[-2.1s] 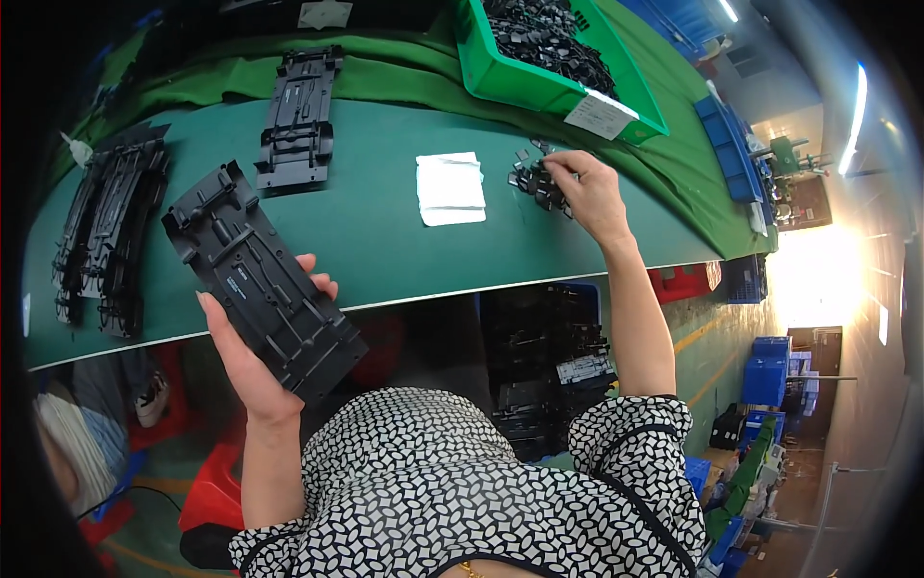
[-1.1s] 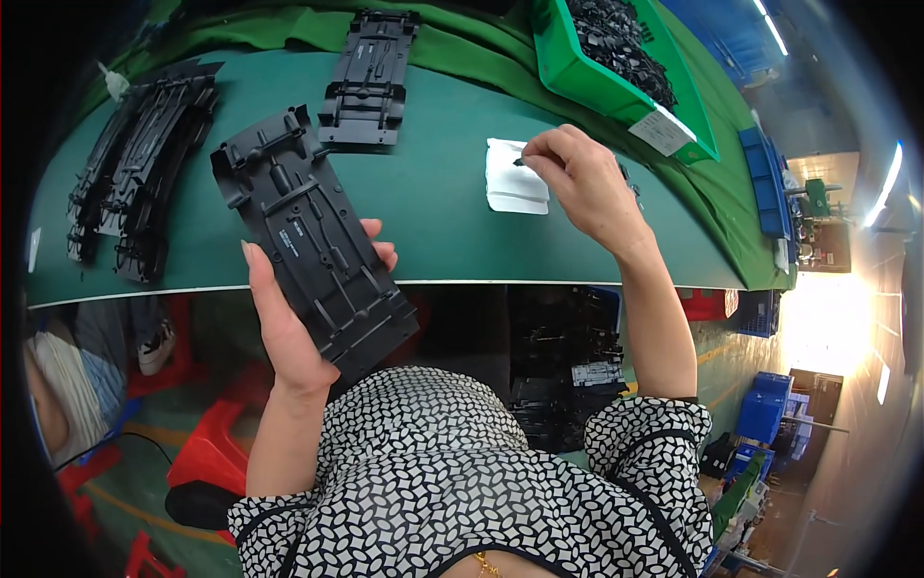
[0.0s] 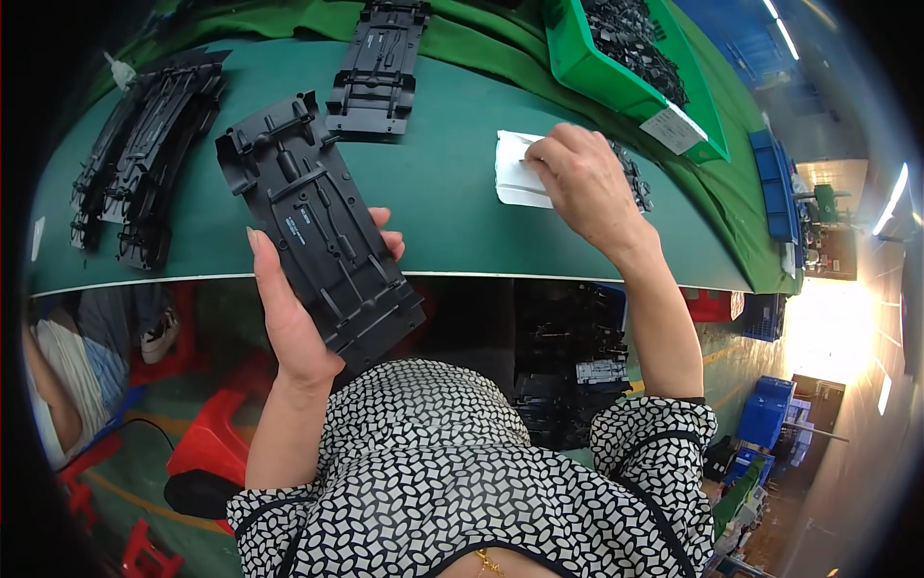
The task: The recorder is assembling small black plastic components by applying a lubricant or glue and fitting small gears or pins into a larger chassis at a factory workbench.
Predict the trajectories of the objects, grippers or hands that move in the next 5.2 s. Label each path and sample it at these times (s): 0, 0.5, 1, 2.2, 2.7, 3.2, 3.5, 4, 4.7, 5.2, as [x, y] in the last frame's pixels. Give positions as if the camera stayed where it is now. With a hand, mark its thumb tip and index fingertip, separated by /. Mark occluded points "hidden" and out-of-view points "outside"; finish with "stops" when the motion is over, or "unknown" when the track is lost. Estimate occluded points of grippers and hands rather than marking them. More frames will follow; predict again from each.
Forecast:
black plastic toy car chassis: [319, 231] [319, 232] [318, 234] [322, 233] [319, 233] [316, 236] [313, 238] [330, 233] [349, 233] [342, 231]
small black plastic part: [525, 160] [527, 159] [562, 166] [530, 154] [511, 273] [442, 366] [399, 365] [392, 369] stops
left hand: [245, 232]/[353, 198] [244, 233]/[351, 197] [242, 231]/[350, 196] [245, 230]/[351, 195] [245, 229]/[356, 189] [237, 248]/[354, 189] [233, 266]/[352, 196] [244, 284]/[367, 202] [271, 297]/[378, 208] [265, 297]/[374, 206]
right hand: [543, 160]/[540, 158] [545, 155]/[543, 153] [580, 164]/[569, 173] [544, 160]/[546, 155] [537, 293]/[526, 286] [472, 377]/[452, 373] [434, 376]/[408, 375] [435, 382]/[411, 374] [433, 382]/[403, 379] [432, 382]/[409, 374]

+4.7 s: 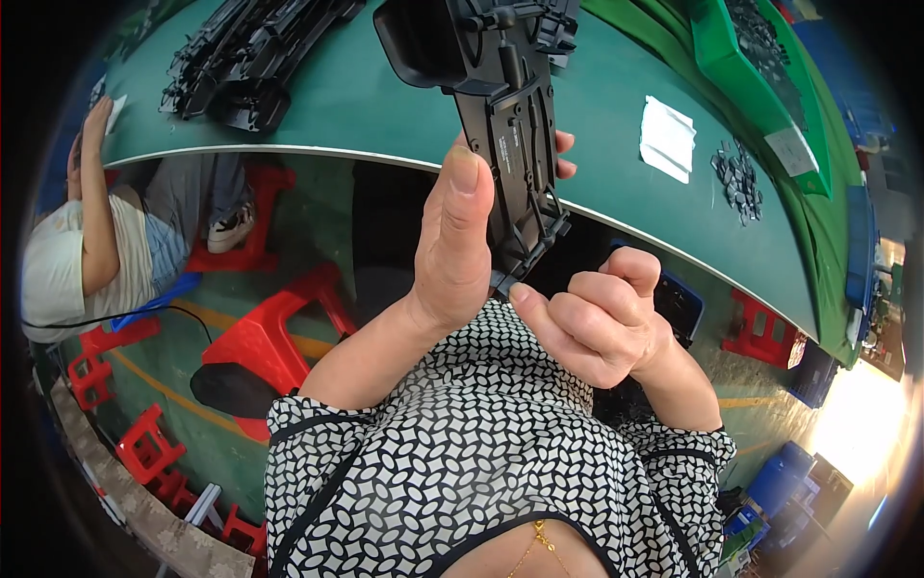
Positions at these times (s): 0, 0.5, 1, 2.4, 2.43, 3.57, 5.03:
black plastic toy car chassis: [508, 130] [504, 126] [426, 17] outside stops
black plastic toy car chassis: [263, 43] [263, 43] [263, 43] [443, 132] [448, 134] [461, 132] hidden
small black plastic part: hidden hidden hidden hidden hidden [721, 181] [655, 121]
left hand: [428, 152]/[536, 120] [423, 148]/[533, 116] outside [458, 133]/[506, 108] [470, 149]/[515, 126] [415, 82]/[557, 110] unknown
right hand: [539, 313]/[518, 296] [542, 311]/[529, 291] [593, 262]/[592, 246] [598, 194]/[567, 188] [595, 193]/[564, 203] [727, 192]/[731, 183] [668, 132]/[669, 127]

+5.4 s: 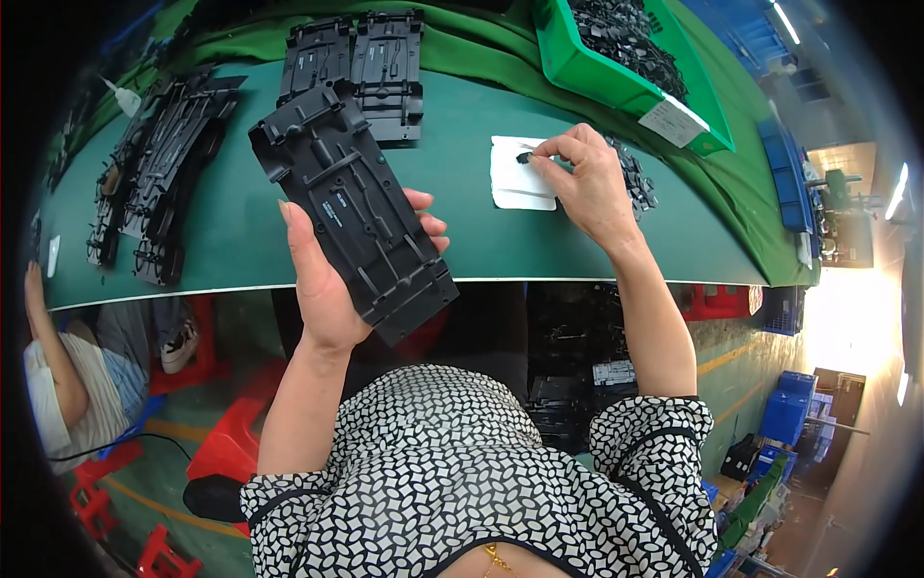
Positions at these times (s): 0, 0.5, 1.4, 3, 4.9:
black plastic toy car chassis: [355, 212] [357, 213] [358, 213] [352, 232] [356, 238]

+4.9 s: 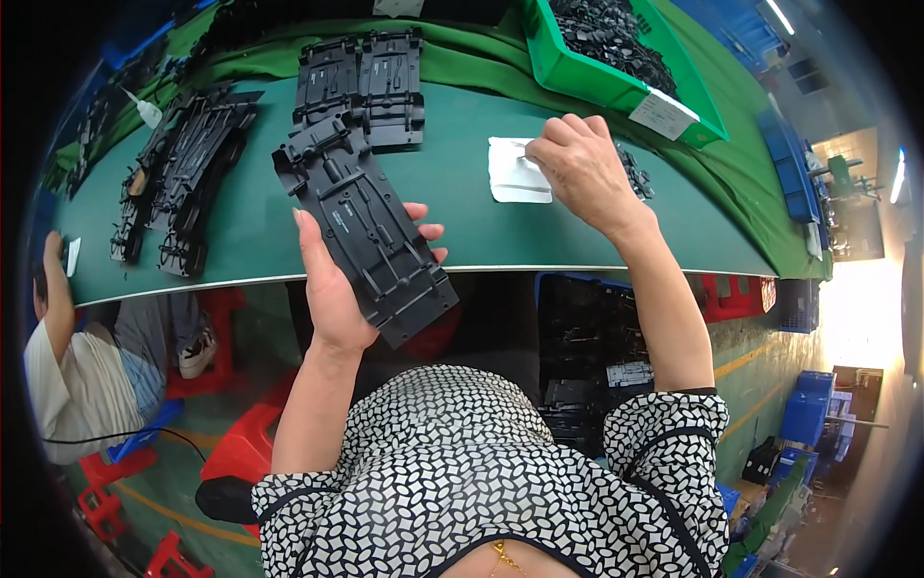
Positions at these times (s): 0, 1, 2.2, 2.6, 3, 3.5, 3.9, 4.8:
small black plastic part: [524, 156] [523, 157] [475, 312] [470, 321] [457, 312] [458, 313] [455, 312] hidden
left hand: [294, 215]/[399, 193] [295, 213]/[401, 193] [264, 230]/[394, 191] [263, 227]/[400, 193] [253, 242]/[401, 199] [245, 267]/[418, 215] [245, 267]/[412, 210] [244, 241]/[388, 201]
right hand: [545, 161]/[538, 160] [534, 156]/[541, 161] [505, 328]/[488, 312] [501, 334]/[487, 319] [496, 332]/[477, 315] [494, 326]/[484, 318] [497, 331]/[484, 318] [531, 287]/[520, 272]

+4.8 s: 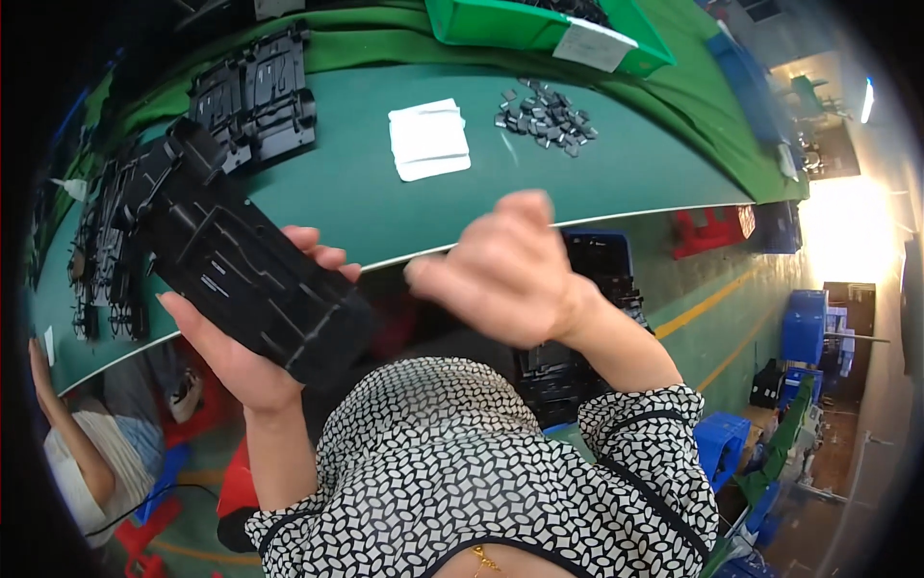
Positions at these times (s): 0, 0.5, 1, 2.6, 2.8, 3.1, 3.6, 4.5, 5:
black plastic toy car chassis: [245, 263] [248, 243] [247, 241] hidden [247, 237] [248, 237] [247, 236] [249, 236] [261, 254]
small black plastic part: hidden [531, 104] [491, 106] [440, 129] [443, 119] [440, 123] [440, 126] [438, 132] [384, 288]
left hand: [160, 303]/[275, 221] [176, 266]/[247, 195] [178, 260]/[263, 193] unknown
right hand: [460, 271]/[437, 261] [542, 105]/[542, 98] [503, 102]/[501, 100] [447, 125]/[455, 122] [453, 118]/[461, 115] [452, 122]/[457, 119] [450, 124]/[460, 125] [447, 127]/[450, 136] [416, 293]/[397, 283]

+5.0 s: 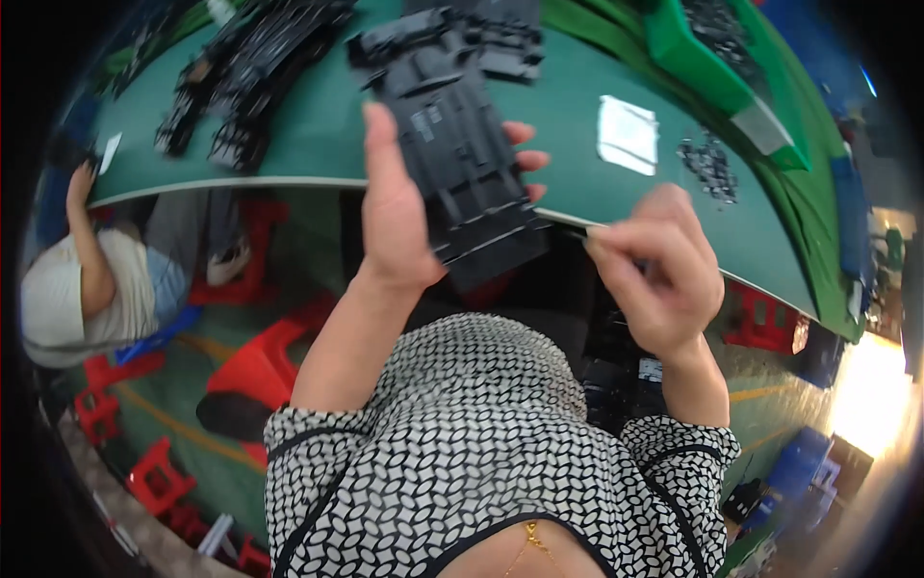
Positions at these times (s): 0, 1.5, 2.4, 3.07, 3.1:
black plastic toy car chassis: [450, 147] hidden [497, 154] [402, 153] [400, 155]
small black plastic part: [576, 233] [482, 302] [485, 298] [478, 287] [479, 287]
right hand: [595, 251]/[600, 233] [524, 332]/[505, 302] [521, 319]/[500, 299] [493, 298]/[484, 309] [492, 297]/[481, 311]

